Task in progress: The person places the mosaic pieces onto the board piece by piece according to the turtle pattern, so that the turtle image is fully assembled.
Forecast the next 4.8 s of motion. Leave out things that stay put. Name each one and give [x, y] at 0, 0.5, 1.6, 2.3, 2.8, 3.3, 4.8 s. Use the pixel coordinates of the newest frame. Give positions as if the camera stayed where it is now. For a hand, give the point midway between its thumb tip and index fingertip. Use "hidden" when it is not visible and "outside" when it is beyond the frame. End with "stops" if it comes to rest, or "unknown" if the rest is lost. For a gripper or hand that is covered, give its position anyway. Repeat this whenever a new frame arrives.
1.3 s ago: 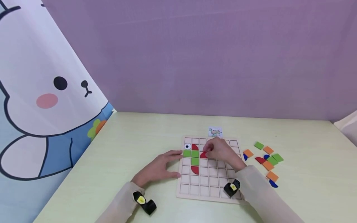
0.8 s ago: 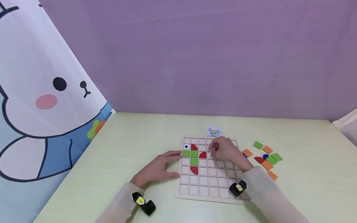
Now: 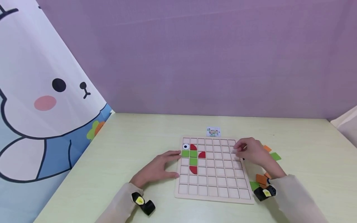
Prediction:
orange square tile: [266, 165] [266, 165] [266, 165] [264, 162] [264, 163] [263, 163] [254, 158]
right hand: [234, 153] [248, 154] [264, 164] [265, 164] [264, 165] [262, 163] [254, 158]

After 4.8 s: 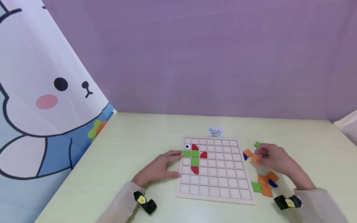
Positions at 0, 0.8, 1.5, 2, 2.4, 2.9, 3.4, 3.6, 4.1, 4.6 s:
orange square tile: [255, 159] [240, 157] [228, 158] [219, 158] [214, 158] [207, 159] [204, 160] stops
right hand: [256, 159] [239, 157] [227, 157] [219, 156] [214, 157] [208, 158] [205, 159] stops

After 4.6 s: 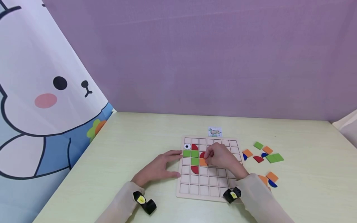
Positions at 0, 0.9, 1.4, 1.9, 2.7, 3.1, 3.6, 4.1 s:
right hand: [203, 161] [203, 163] [207, 162] [218, 159] [247, 153] [248, 152] [247, 153] [249, 155]

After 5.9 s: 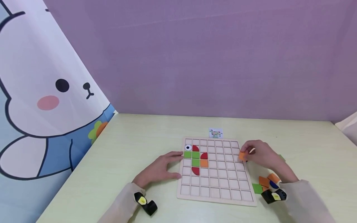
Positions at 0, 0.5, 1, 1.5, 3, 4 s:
orange square tile: [242, 157] [231, 159] [221, 163] [211, 166] [204, 172] [204, 172]
right hand: [241, 157] [231, 159] [219, 162] [210, 165] [203, 171] [207, 168]

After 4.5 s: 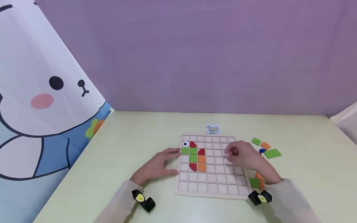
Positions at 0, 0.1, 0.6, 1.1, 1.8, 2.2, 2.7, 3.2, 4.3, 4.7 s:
blue semicircle tile: hidden hidden [243, 152] [243, 154] [243, 155] [242, 156] [239, 156] [234, 157] [215, 165] [207, 168]

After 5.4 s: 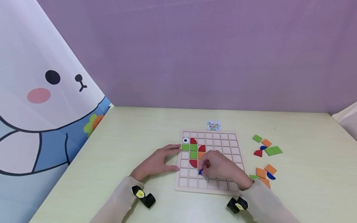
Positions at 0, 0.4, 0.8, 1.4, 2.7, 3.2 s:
right hand: [200, 172] [200, 174] [201, 174] [200, 173] [211, 169] unknown

